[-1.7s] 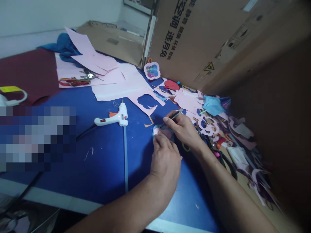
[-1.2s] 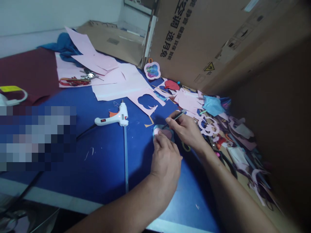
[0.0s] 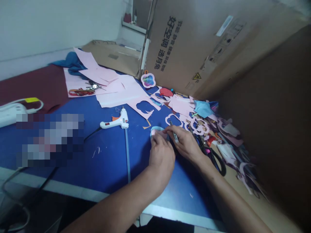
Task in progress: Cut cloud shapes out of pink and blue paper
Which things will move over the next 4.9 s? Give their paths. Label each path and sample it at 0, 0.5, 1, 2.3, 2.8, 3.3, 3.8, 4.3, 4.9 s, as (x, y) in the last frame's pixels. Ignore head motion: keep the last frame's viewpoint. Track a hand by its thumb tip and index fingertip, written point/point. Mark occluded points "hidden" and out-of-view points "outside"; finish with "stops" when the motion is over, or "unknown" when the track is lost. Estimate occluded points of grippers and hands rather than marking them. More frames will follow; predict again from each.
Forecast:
dark pen: (174, 135) (170, 141) (170, 136) (179, 133) (165, 133) stops
left hand: (168, 149)/(163, 136) (169, 148)/(164, 141) (153, 131)/(151, 129) (155, 136)/(149, 133) (152, 136)/(147, 132) (153, 135)/(148, 133) (153, 137)/(147, 132) (154, 136)/(147, 133) (157, 134)/(150, 133)
right hand: (169, 133)/(164, 133) (173, 139)/(164, 137) (175, 140)/(165, 138) (173, 134)/(168, 130) (159, 132)/(158, 135) stops

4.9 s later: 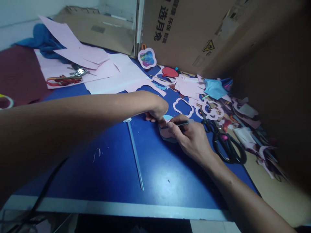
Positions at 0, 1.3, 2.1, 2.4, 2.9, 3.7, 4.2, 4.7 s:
dark pen: (175, 125) (177, 123) (177, 121) (176, 126) (176, 128) (178, 141) (177, 139) (182, 140)
left hand: (164, 125)/(156, 123) (160, 124)/(155, 123) (159, 126)/(155, 123) (160, 124)/(155, 123) (161, 125)/(157, 122) (163, 124)/(154, 121) (153, 117)/(167, 128) (154, 123)/(163, 133)
right hand: (169, 124)/(168, 127) (171, 120)/(172, 129) (171, 117)/(170, 124) (170, 124)/(168, 134) (169, 126)/(166, 132) (183, 145)/(167, 137) (183, 145)/(168, 137) (180, 145)/(169, 137)

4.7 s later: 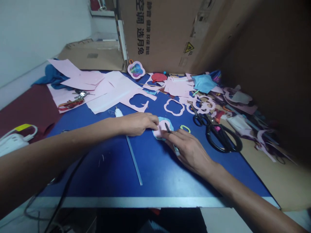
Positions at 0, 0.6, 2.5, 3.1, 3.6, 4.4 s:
dark pen: (172, 138) (166, 134) (168, 137) (168, 138) (169, 138) (171, 138)
right hand: (171, 142)/(160, 137) (159, 134)/(160, 135) (161, 137)/(160, 137) (161, 137)/(160, 138) (161, 137)/(161, 138) (164, 137)/(163, 138)

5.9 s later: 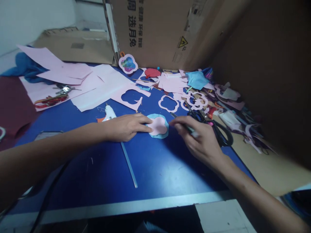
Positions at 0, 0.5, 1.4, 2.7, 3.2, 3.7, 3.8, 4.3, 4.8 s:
dark pen: (185, 126) (171, 126) (183, 118) (176, 117) (204, 110) (204, 118) (204, 119) (229, 105) (234, 109)
pink paper cloud cutout: (157, 126) (157, 126) (157, 126) (155, 125) (172, 112) (162, 116) (161, 116) (176, 103) (170, 118)
round light blue piece: (157, 126) (157, 126) (157, 126) (157, 126) (173, 119) (162, 126) (164, 128) (148, 118) (150, 121)
left hand: (136, 128)/(153, 134) (132, 112)/(142, 108) (145, 126)/(149, 126) unknown
right hand: (175, 126)/(169, 125) (162, 132)/(160, 130) (165, 123)/(165, 118) (160, 124)/(162, 115) (177, 113)/(182, 108) (169, 116)/(172, 115) (168, 116)/(171, 115) (185, 104)/(185, 105) (180, 106)/(182, 106)

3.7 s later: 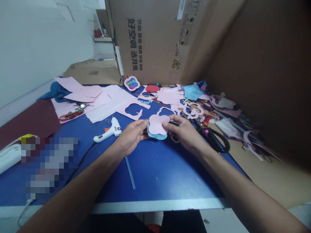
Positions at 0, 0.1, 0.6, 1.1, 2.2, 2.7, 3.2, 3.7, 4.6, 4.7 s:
dark pen: (174, 123) (174, 123) (189, 115) (182, 116) (175, 122) (170, 124) (174, 121) (174, 106) (170, 108) (170, 108)
pink paper cloud cutout: (158, 124) (158, 124) (172, 113) (169, 127) stops
round light blue piece: (157, 133) (158, 134) (145, 126) (147, 129) (153, 134) (153, 140) (154, 133) (149, 126) (141, 119) (141, 119)
small black scissors: (191, 122) (191, 122) (191, 122) (191, 122) (191, 122) (191, 122) (191, 122) (191, 122) (191, 122) (185, 118)
left hand: (153, 121)/(152, 127) (153, 122)/(152, 127) (139, 123)/(132, 125) (139, 123)/(132, 126) (151, 135)/(151, 122) (153, 138)/(154, 123) (157, 131)/(157, 127) (148, 126)/(148, 119) (141, 121)/(141, 112) (140, 120)/(140, 112)
right hand: (162, 124)/(167, 123) (162, 124)/(166, 123) (177, 114)/(178, 114) (172, 116)/(175, 115) (163, 125)/(168, 121) (158, 130)/(163, 123) (161, 122)/(166, 119) (176, 114)/(169, 108) (188, 125)/(187, 118) (188, 125)/(188, 118)

